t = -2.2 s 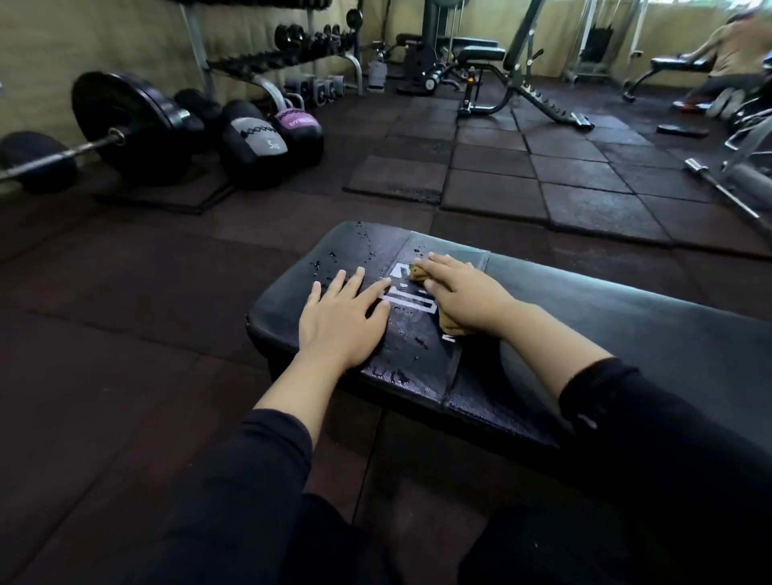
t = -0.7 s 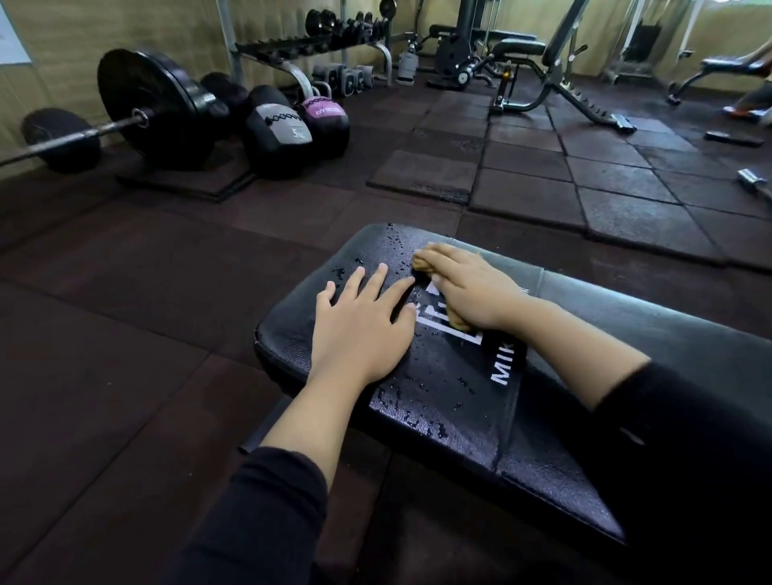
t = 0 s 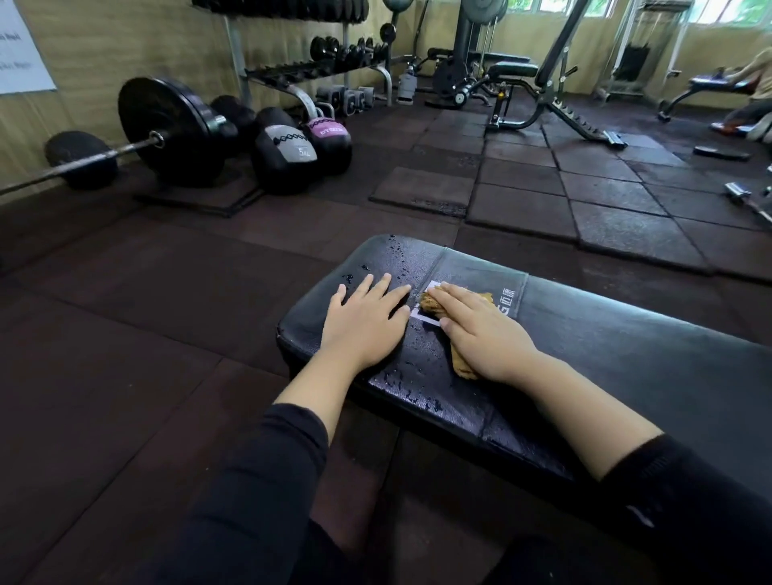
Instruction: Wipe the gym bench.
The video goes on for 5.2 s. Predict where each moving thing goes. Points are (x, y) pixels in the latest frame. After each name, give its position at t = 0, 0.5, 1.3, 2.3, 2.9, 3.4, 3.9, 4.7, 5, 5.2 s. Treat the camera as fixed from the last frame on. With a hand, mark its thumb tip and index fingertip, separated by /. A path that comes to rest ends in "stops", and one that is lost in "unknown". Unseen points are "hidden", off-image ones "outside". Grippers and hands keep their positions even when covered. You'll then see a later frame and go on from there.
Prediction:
yellow-brown cleaning cloth: (456, 328) (422, 322) (455, 313) (373, 387) (382, 379) (418, 303) (399, 247) (392, 274) (408, 248) (396, 267)
left hand: (404, 301)/(410, 279) (364, 311)/(369, 280) (363, 310)/(371, 280) (321, 310)/(336, 287) (317, 309)/(323, 282) (336, 283)/(329, 262) stops
right hand: (442, 312)/(430, 281) (413, 311)/(390, 285) (445, 299)/(419, 277) (362, 390)/(344, 356) (371, 375)/(348, 338) (408, 284)/(389, 265) (389, 230)/(375, 228) (382, 257)/(367, 240) (401, 230)/(390, 226) (384, 258)/(372, 239)

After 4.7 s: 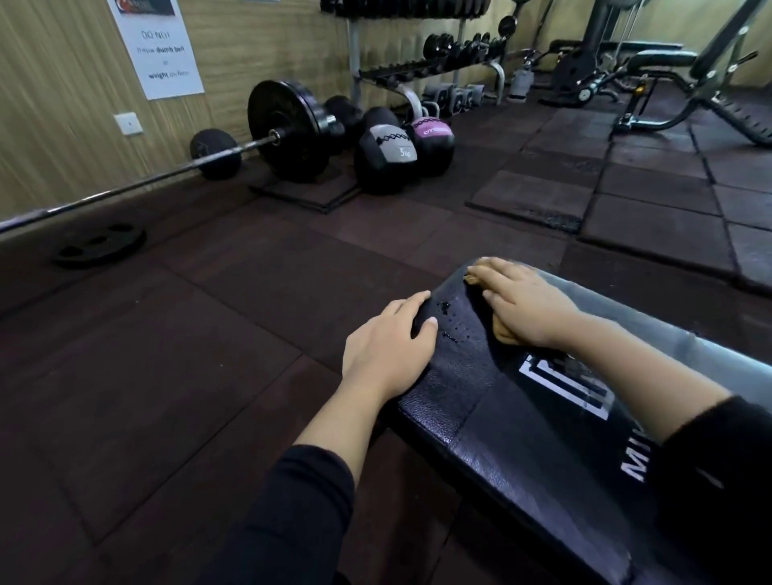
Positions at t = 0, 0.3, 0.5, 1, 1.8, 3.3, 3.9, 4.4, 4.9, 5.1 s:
yellow-brown cleaning cloth: (496, 308) (517, 276) (502, 301) (477, 312) (439, 295) (483, 379) (414, 337) (416, 329) (432, 343) (400, 335)
left hand: (430, 311)/(428, 285) (430, 313)/(427, 287) (430, 313)/(427, 287) (407, 324)/(401, 303) (392, 321)/(399, 305) (484, 326)/(462, 305) (431, 321)/(420, 292) (437, 337)/(434, 303) (466, 369)/(461, 330) (421, 337)/(405, 305)
right hand: (487, 287)/(470, 264) (513, 254)/(498, 247) (490, 288)/(476, 263) (468, 295)/(461, 265) (430, 277)/(421, 263) (495, 343)/(488, 319) stops

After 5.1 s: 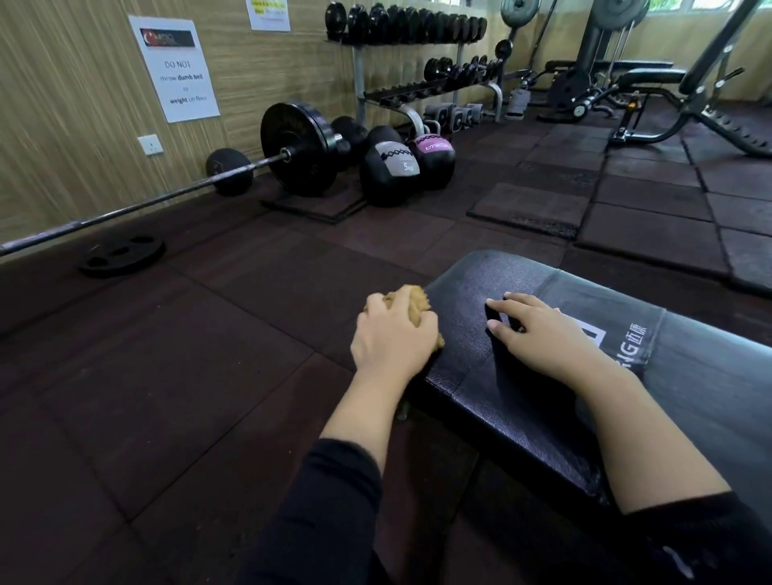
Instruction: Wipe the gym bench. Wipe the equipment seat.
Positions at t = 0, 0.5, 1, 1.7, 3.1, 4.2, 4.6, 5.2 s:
yellow-brown cleaning cloth: (409, 312) (457, 313) (463, 319) (452, 318) hidden outside outside outside
left hand: (427, 312)/(413, 288) (502, 336)/(485, 315) (415, 330)/(413, 303) (402, 308)/(396, 292) unknown
right hand: (489, 317)/(484, 296) (495, 316)/(489, 296) (464, 313)/(464, 278) (465, 323)/(441, 284) unknown

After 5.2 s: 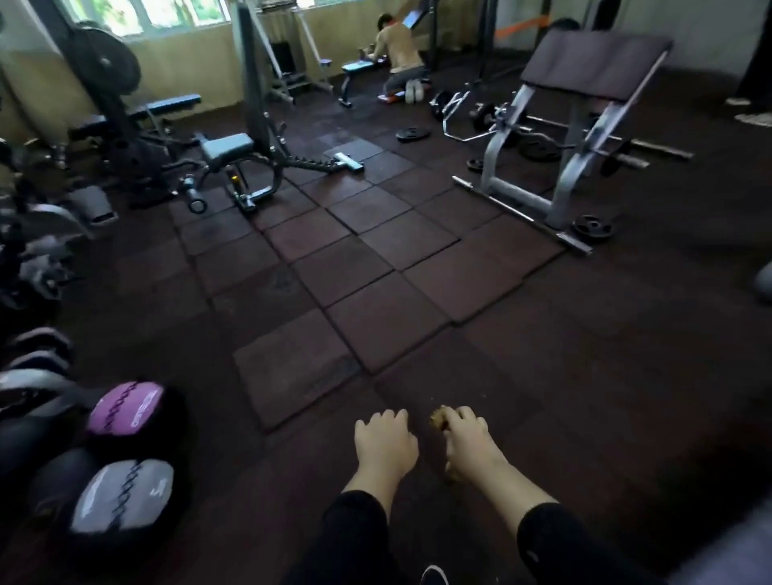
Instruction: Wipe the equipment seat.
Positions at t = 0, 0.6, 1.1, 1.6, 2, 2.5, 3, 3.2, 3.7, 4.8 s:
yellow-brown cleaning cloth: (442, 429) (570, 300) (655, 244) (715, 189) (753, 163) outside outside outside outside outside
left hand: (411, 430)/(405, 416) (546, 282)/(547, 277) (633, 225)/(636, 224) (694, 172)/(692, 175) (731, 136)/(729, 141) outside outside outside outside outside
right hand: (446, 447)/(440, 416) (576, 300)/(581, 288) (661, 243)/(671, 238) (722, 184)/(725, 184) (760, 159)/(765, 159) outside outside outside outside outside

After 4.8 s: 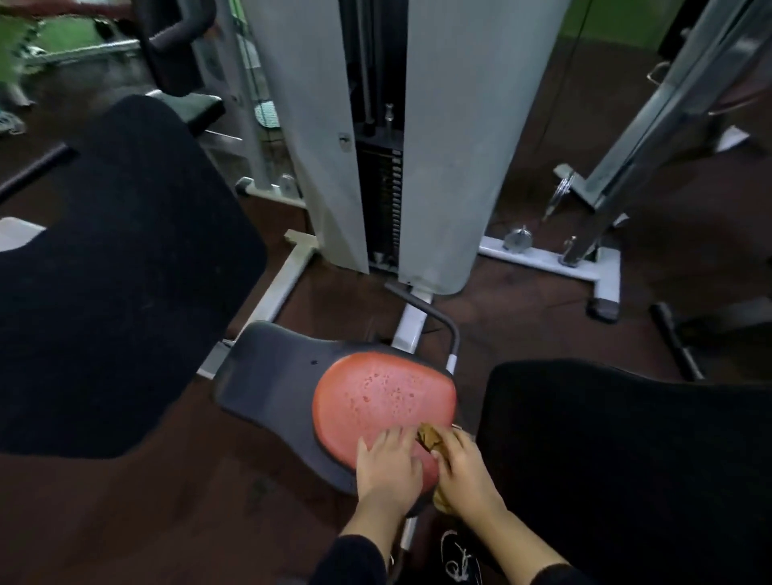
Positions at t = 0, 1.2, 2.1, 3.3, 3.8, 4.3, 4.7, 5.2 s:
yellow-brown cleaning cloth: (434, 452) (426, 393) (417, 375) (419, 390) (403, 367) (399, 376) (370, 370) (369, 361)
left hand: (414, 452)/(414, 420) (400, 403)/(401, 379) (399, 402)/(396, 376) (392, 399)/(391, 374) (349, 385)/(342, 363) stops
right hand: (439, 452)/(428, 424) (417, 399)/(414, 379) (413, 380)/(408, 361) (409, 400)/(407, 378) (398, 366)/(398, 350) (396, 379)/(389, 362) (364, 381)/(360, 362) (361, 367)/(359, 350)

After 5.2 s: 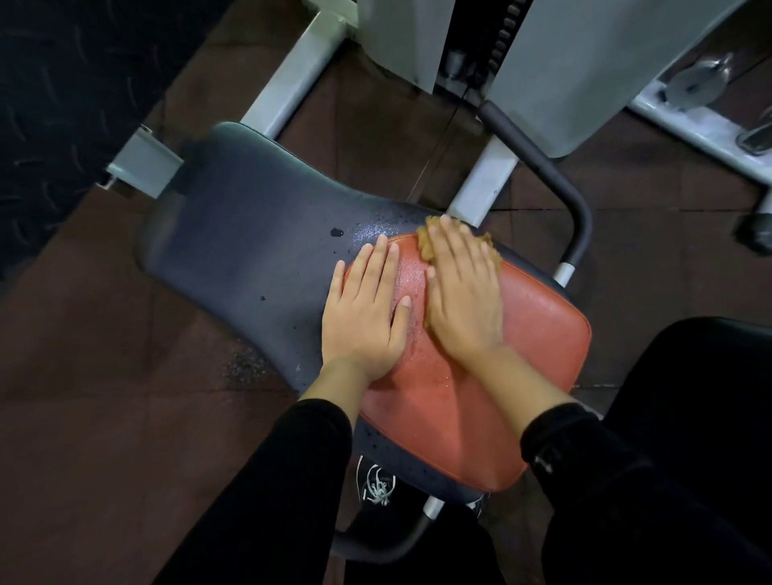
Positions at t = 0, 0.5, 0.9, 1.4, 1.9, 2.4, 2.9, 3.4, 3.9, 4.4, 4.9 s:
yellow-brown cleaning cloth: (452, 256) (471, 254) (480, 283) (426, 258) (409, 281) (425, 284) (445, 310) (508, 393) (477, 437) (443, 423) (408, 403)
left hand: (400, 295)/(388, 247) (401, 295)/(389, 246) (388, 298)/(373, 254) (358, 332)/(327, 294) (354, 333)/(326, 294) (354, 333)/(328, 295) (358, 337)/(329, 293) (387, 352)/(384, 306) (385, 350)/(382, 304) (383, 349)/(381, 304) (376, 344)/(383, 305)
right hand: (434, 265)/(436, 228) (456, 245)/(459, 214) (475, 297)/(465, 257) (418, 248)/(415, 218) (408, 298)/(386, 265) (422, 305)/(405, 269) (437, 331)/(425, 292) (487, 406)/(495, 362) (462, 455)/(459, 413) (440, 452)/(419, 414) (403, 441)/(375, 400)

